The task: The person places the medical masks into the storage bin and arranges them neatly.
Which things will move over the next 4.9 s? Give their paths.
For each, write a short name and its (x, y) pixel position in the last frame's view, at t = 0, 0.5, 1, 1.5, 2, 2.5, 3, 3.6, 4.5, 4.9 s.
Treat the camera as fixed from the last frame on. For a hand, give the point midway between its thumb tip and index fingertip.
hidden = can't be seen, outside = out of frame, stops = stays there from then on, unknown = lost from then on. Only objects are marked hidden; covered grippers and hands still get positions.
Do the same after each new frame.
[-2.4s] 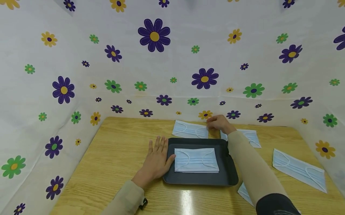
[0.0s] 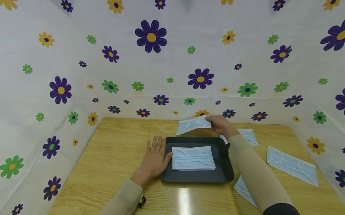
light blue medical mask: (194, 124) (196, 125) (197, 133) (197, 143) (195, 150) (193, 152) (193, 153) (193, 152) (192, 154) (193, 155)
right hand: (205, 117) (208, 117) (208, 123) (208, 133) (204, 138) (205, 142) stops

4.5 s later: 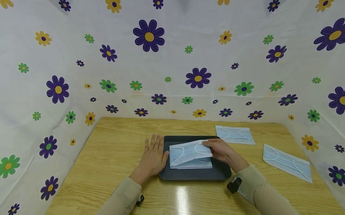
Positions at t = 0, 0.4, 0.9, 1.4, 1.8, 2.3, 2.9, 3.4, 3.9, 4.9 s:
right hand: (201, 142) (201, 142) (204, 145) (208, 145) (212, 144) (223, 135) (242, 132) (250, 128) stops

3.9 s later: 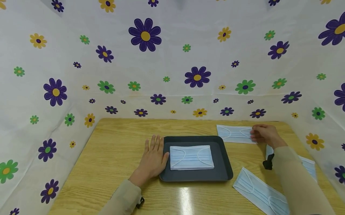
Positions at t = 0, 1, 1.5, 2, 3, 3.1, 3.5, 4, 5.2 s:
light blue medical mask: (236, 134) (236, 134) (234, 134) (233, 134) (235, 129) (235, 128) (233, 127) (223, 134) (192, 151)
right hand: (252, 126) (250, 127) (250, 125) (245, 123) (245, 120) (246, 119) (242, 118) (231, 123) (202, 138)

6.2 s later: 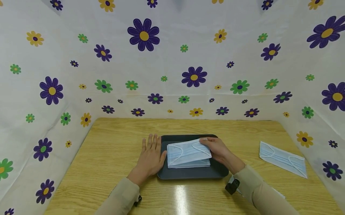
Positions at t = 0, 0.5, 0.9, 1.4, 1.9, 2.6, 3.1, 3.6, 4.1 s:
right hand: (198, 139) (198, 141) (201, 142) (204, 140) (207, 140) (210, 139) (220, 136) (239, 138) (256, 140)

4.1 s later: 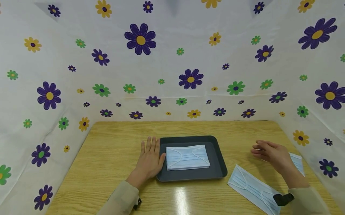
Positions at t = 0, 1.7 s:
right hand: (253, 140) (299, 155)

